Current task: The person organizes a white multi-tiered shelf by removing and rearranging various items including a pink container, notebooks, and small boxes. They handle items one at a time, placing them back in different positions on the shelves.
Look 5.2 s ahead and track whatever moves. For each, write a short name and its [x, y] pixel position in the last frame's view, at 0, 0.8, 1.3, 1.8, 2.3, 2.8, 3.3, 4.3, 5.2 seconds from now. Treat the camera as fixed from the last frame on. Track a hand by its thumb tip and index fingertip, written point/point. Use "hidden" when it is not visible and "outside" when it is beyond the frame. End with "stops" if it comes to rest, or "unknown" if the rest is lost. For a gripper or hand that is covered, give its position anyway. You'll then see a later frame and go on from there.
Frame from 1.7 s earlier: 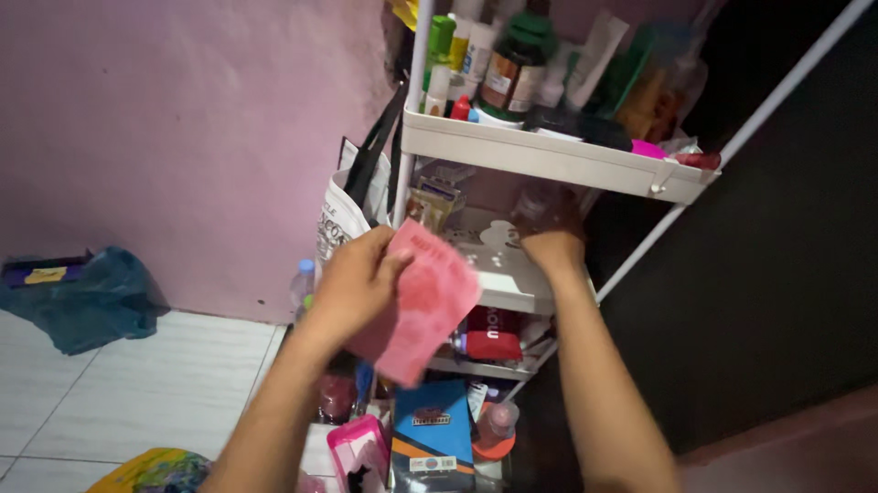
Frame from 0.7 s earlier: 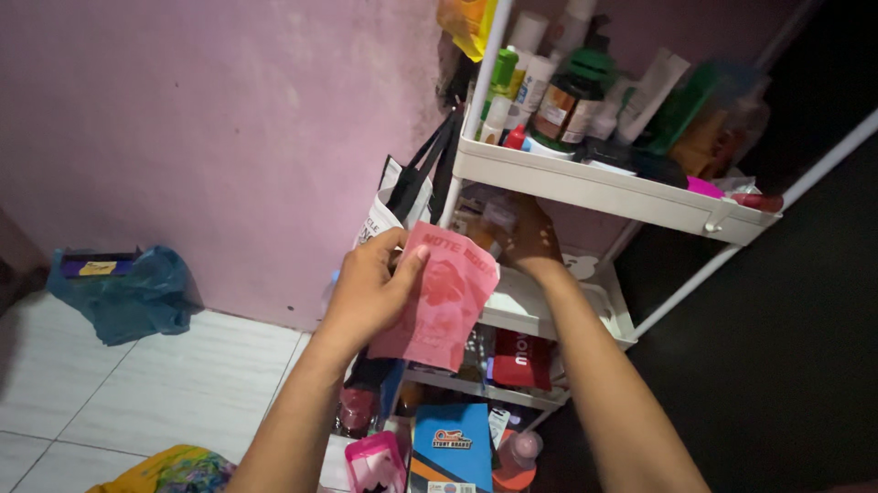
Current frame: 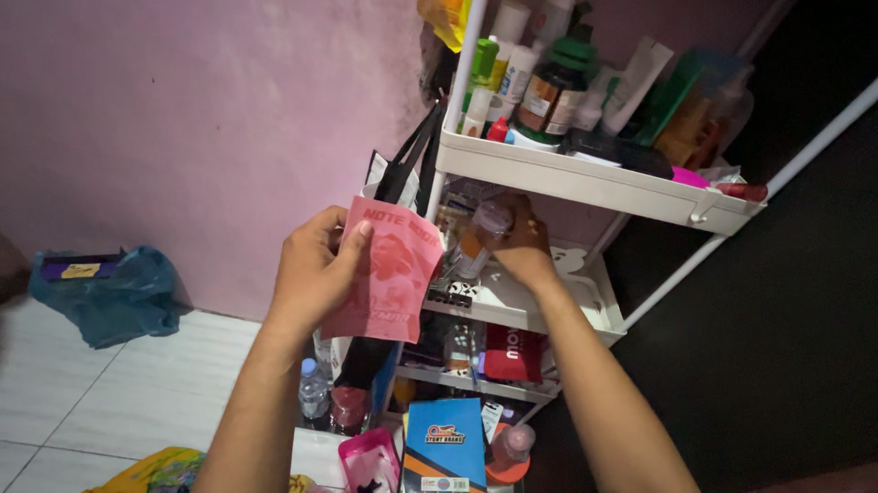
pink notebook: [384, 271] [380, 271] [377, 273] [476, 317] [515, 349] [493, 352] [532, 268] [528, 229] [524, 226]
clear tube with orange label: [480, 236] [462, 210] [455, 216] stops
left hand: [368, 225]/[365, 238] [366, 226]/[364, 236] [362, 229]/[362, 240] [462, 264]/[444, 271] [486, 271]/[511, 289] [458, 273]/[464, 293] [448, 258]/[443, 261] [445, 258]/[444, 266] [486, 288]/[479, 246]
right hand: [476, 228]/[498, 198] [462, 203]/[490, 169] [452, 210]/[466, 194] [507, 308]/[497, 282] [555, 292]/[511, 284] [525, 314]/[494, 297] [561, 273]/[560, 276] [555, 233]/[568, 217] [543, 242]/[567, 226]

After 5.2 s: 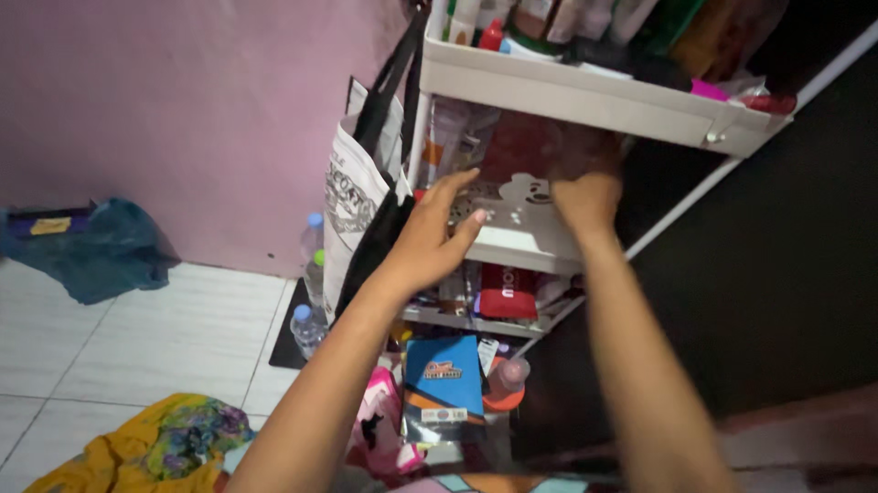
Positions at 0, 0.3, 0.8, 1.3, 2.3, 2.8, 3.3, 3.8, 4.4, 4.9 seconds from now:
blue notebook: [443, 386] [443, 386] [441, 395] [526, 326] [548, 145] [511, 158] [569, 158] [584, 169] [557, 148] [564, 158]
left hand: [481, 218]/[472, 173] [504, 229]/[509, 204] [486, 245]/[489, 225] [464, 219]/[464, 204] [476, 220]/[476, 205] [482, 212]/[432, 165] [484, 209]/[496, 176] [477, 200]/[498, 155] [472, 196]/[484, 162] [463, 198]/[474, 167]
right hand: [541, 167]/[567, 148] [460, 353]/[475, 348] [456, 390]/[463, 384] [557, 303]/[550, 282] [569, 150]/[574, 145] [545, 188]/[539, 169] [557, 192]/[621, 144] [616, 164]/[636, 146] [606, 144]/[625, 125] [600, 158]/[609, 156]

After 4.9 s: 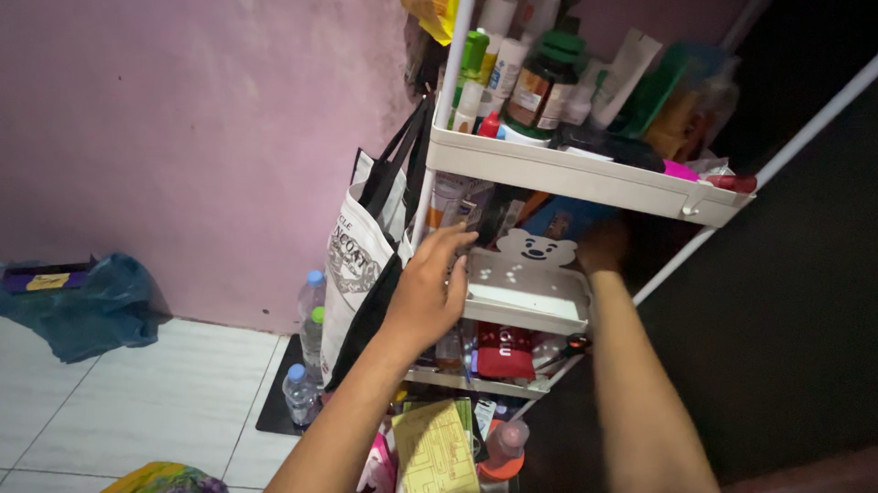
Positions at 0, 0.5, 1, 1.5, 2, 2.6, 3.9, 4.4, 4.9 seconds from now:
yellow notepad: [435, 449] [435, 449] [435, 449] [435, 449] [435, 449] [431, 463] [551, 344] [532, 275] [530, 250]
left hand: [460, 263]/[470, 235] [461, 266]/[469, 238] [460, 265]/[469, 237] [457, 267]/[466, 240] [462, 266]/[470, 239] [458, 282]/[467, 256] [516, 436]/[554, 320] [499, 303]/[500, 264] [466, 278]/[461, 231]
right hand: [585, 222]/[593, 220] [579, 227]/[600, 208] [571, 228]/[588, 213] [565, 222]/[591, 217] [559, 232]/[599, 224] [433, 448]/[457, 425] [591, 326]/[561, 315] [585, 289]/[602, 245] [566, 241]/[569, 224]

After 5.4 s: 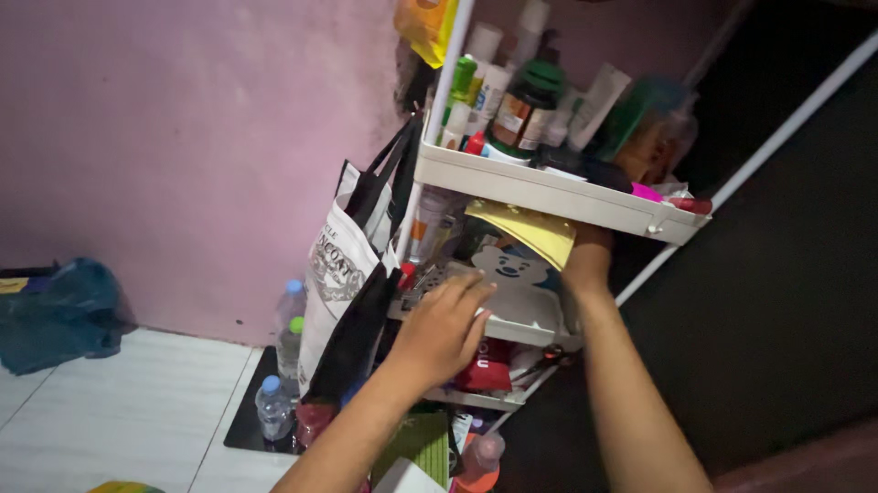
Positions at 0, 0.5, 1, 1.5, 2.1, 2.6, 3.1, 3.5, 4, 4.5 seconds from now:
blue notebook: [510, 256] [510, 256] [510, 256] [541, 258] [541, 248] [543, 248] [539, 248] [539, 251] [525, 249] [525, 249]
yellow notepad: [527, 231] [551, 227] hidden hidden hidden hidden [458, 235] stops
left hand: [486, 316]/[491, 286] [499, 322]/[501, 296] [500, 302]/[507, 277] [499, 282]/[508, 268] [508, 257]/[522, 246] [510, 244]/[527, 221] [504, 235]/[522, 210] [488, 247]/[523, 216] [500, 252]/[518, 237] [570, 235]/[584, 213]
right hand: [562, 232]/[567, 211] [568, 233]/[575, 211] [561, 214]/[566, 201] [550, 225]/[557, 211] [555, 210]/[557, 202] [543, 255]/[548, 247] [429, 457]/[449, 452] [419, 465]/[448, 450] [420, 458]/[442, 449] [435, 439]/[451, 432]

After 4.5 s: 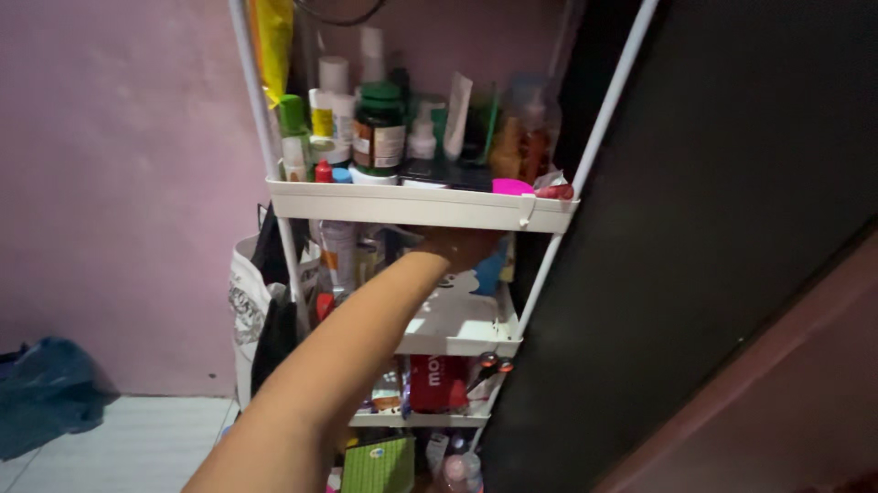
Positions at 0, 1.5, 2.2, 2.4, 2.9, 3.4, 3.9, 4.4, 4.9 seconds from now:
green striped notebook: [379, 466] outside [320, 368] [326, 358] [363, 290] [418, 260] [411, 261] [424, 258] [411, 272]
left hand: [492, 240]/[504, 217] [399, 359]/[405, 329] [388, 342]/[388, 334] [394, 336]/[393, 313] [373, 332]/[361, 296] [379, 341]/[373, 309] [377, 344]/[372, 314] [379, 344]/[375, 314] [396, 349]/[401, 298]
right hand: [417, 466]/[434, 456] [414, 477]/[419, 464] [459, 353]/[445, 331] [471, 337]/[458, 317] [473, 282]/[460, 255] [476, 237]/[481, 219] [450, 251]/[459, 214] [459, 225]/[467, 198] [460, 262]/[472, 228]

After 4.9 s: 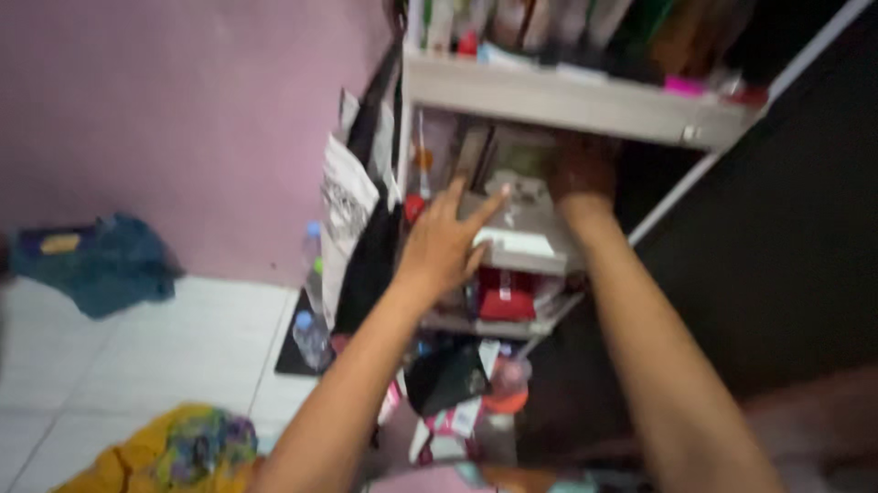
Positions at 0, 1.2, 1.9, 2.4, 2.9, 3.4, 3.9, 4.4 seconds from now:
green striped notebook: [528, 162] [572, 148] stops
black pouch: [446, 378] [444, 369] [543, 258] [522, 240] [538, 163] [539, 150] [536, 162] [542, 163]
left hand: [486, 246]/[503, 192] [458, 248]/[467, 210] [480, 237]/[472, 199] [468, 225]/[479, 190] [495, 168]/[504, 129] [491, 129]/[494, 112] [483, 178]/[490, 142] [492, 172]/[486, 142]
right hand: [546, 161]/[566, 123] [447, 383]/[436, 365] [557, 279]/[559, 247] [549, 252]/[585, 197] [572, 169]/[602, 146] [554, 163]/[590, 137] [551, 184]/[576, 179] [543, 198]/[604, 174]

